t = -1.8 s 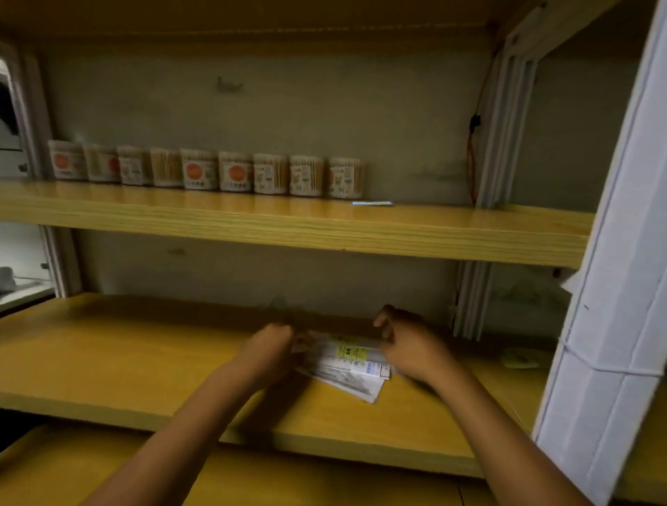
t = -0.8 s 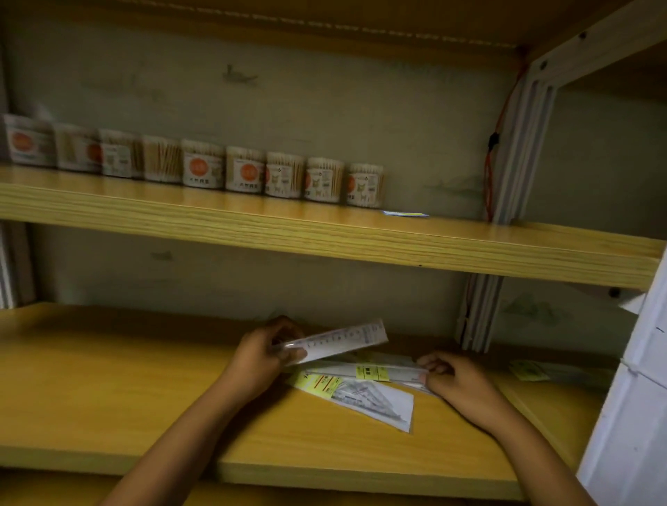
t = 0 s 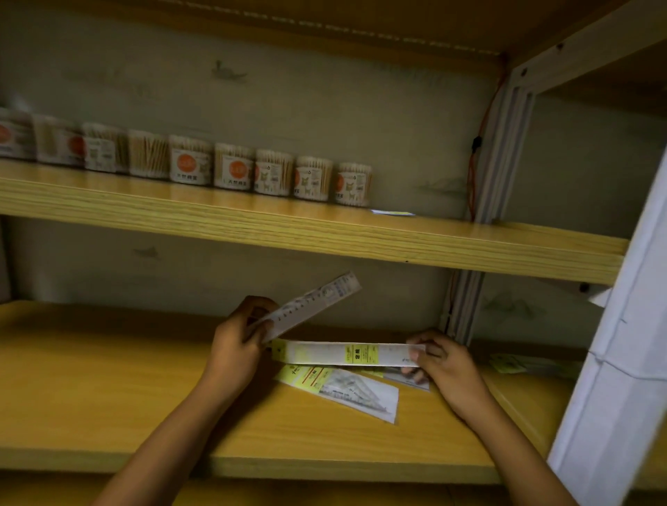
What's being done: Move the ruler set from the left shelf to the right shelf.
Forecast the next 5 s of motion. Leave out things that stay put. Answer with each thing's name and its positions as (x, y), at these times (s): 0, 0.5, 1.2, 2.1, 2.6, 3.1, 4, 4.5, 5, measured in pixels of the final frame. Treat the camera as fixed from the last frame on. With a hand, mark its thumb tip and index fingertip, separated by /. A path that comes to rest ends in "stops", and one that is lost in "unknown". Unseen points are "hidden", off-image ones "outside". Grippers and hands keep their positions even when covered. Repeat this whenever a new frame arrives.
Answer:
short white ruler with blue print: (310, 306) (343, 335) outside outside outside (644, 322) (629, 335) outside outside
long packaged ruler with yellow label: (352, 354) (376, 380) outside outside outside (620, 365) (575, 370) stops
left hand: (267, 325)/(275, 310) (282, 340)/(295, 334) outside outside (655, 340)/outside (582, 321)/(596, 316) (571, 330)/(578, 327) (657, 345)/(663, 339) outside
right hand: (411, 353)/(409, 347) (440, 380)/(432, 364) outside outside outside (654, 359)/(654, 350) (614, 358)/(606, 359) outside outside

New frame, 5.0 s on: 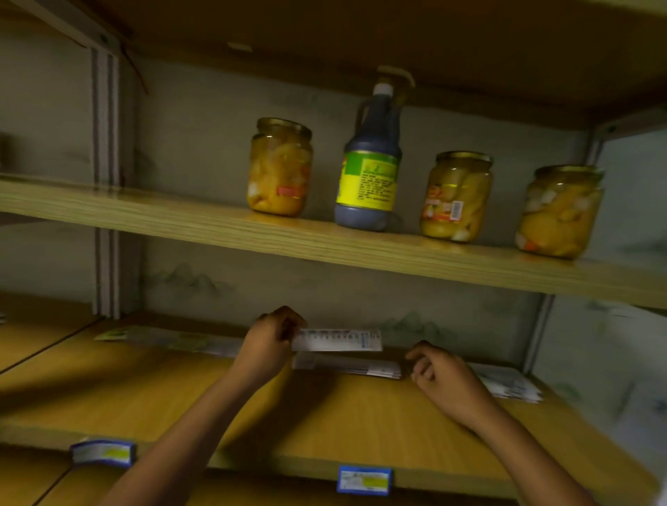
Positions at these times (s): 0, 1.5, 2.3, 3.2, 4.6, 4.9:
short white ruler with blue print: (335, 340) (351, 363) stops
left hand: (294, 327)/(304, 326) (249, 428)/(252, 407) outside outside outside outside
right hand: (414, 375)/(406, 360) (353, 433)/(337, 405) outside outside outside outside/(7, 277)

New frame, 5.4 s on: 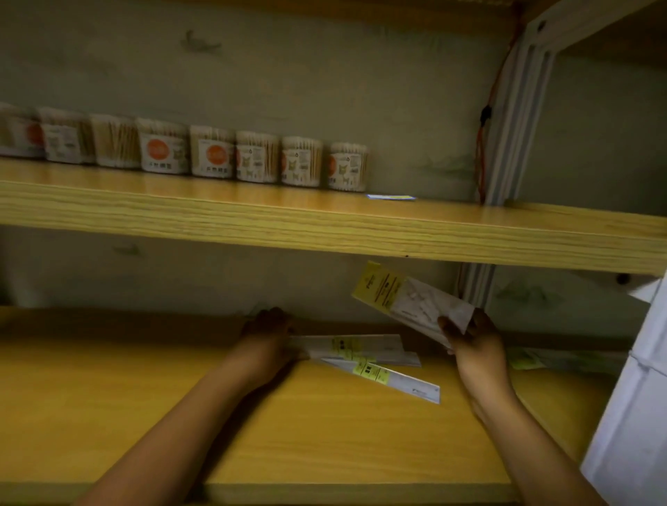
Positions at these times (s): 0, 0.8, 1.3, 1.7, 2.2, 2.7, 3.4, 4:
triangle ruler set pack with yellow header: (413, 304) (382, 315) (474, 398) outside outside outside outside outside
long packaged ruler with yellow label: (342, 345) (340, 348) (426, 480) outside outside outside (632, 380) (541, 350)
left hand: (306, 348)/(299, 327) (292, 339)/(303, 335) (325, 490)/(352, 469) outside outside outside (652, 391)/outside (554, 335)/(547, 334)
right hand: (440, 320)/(450, 303) (419, 338)/(435, 311) (546, 417)/(581, 348) outside outside outside outside outside

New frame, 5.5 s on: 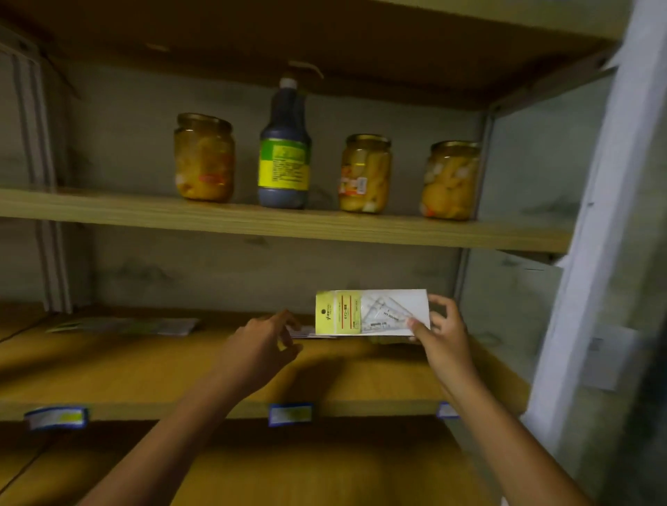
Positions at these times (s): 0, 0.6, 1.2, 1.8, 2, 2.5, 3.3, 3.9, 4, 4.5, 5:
triangle ruler set pack with yellow header: (372, 312) (415, 314) (407, 328) (415, 330) stops
left hand: (304, 345)/(301, 325) (366, 312)/(363, 300) (351, 315)/(350, 306) (277, 362)/(278, 341) (209, 405)/(212, 376) outside outside outside outside outside outside
right hand: (409, 321)/(423, 300) (446, 320)/(458, 302) (429, 323)/(442, 321) (357, 365)/(353, 334) (316, 396)/(307, 359) (18, 489)/(30, 429) outside outside outside outside outside

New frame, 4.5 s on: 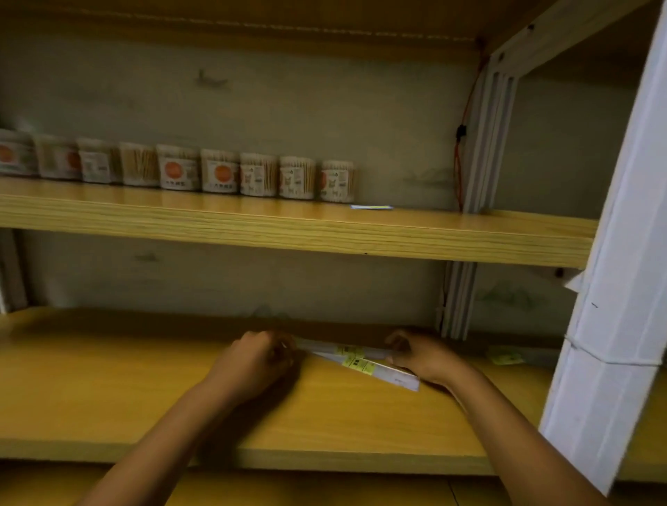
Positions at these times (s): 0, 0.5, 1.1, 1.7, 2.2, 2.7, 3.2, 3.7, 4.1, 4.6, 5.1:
long packaged ruler with yellow label: (354, 364) (354, 363) (354, 364) (345, 352) (335, 368) (439, 475) outside outside outside (609, 352) (555, 349)
long packaged ruler with yellow label: (346, 351) (351, 330) (368, 298) (365, 297) (345, 320) (441, 381) outside outside outside (632, 293) (653, 281)
left hand: (289, 361)/(293, 348) (306, 347)/(306, 336) (310, 352)/(306, 343) (306, 358)/(307, 346) (287, 358)/(296, 352) (352, 480)/(368, 460) outside outside (654, 364)/(661, 361) (576, 345)/(568, 337) (524, 339)/(514, 334)
right hand: (389, 356)/(387, 342) (392, 344)/(391, 336) (412, 317)/(409, 311) (407, 313)/(406, 304) (401, 326)/(400, 313) (540, 376)/(537, 354) outside outside outside outside/(660, 282) outside

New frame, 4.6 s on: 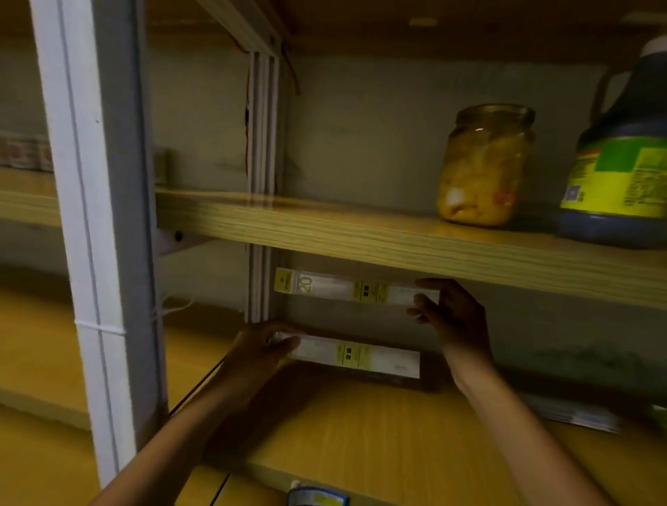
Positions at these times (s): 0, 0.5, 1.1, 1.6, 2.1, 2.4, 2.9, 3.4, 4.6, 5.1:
long packaged ruler with yellow label: (360, 290) (384, 278) (397, 297) (349, 346) (346, 354) (346, 357) (346, 357) (346, 357) (382, 315) (382, 318)
left hand: (296, 338)/(300, 330) (299, 333)/(304, 327) (303, 340)/(307, 335) (276, 346)/(282, 324) (275, 350)/(284, 333) (286, 357)/(292, 340) (301, 349)/(306, 341) (300, 337)/(305, 326) (293, 342)/(303, 337) (299, 345)/(303, 338)
right hand: (419, 296)/(419, 283) (443, 286)/(446, 273) (455, 305)/(452, 293) (400, 337)/(397, 331) (397, 354)/(397, 366) (401, 344)/(395, 336) (402, 358)/(391, 340) (394, 351)/(388, 352) (424, 330)/(421, 327) (421, 328)/(419, 324)

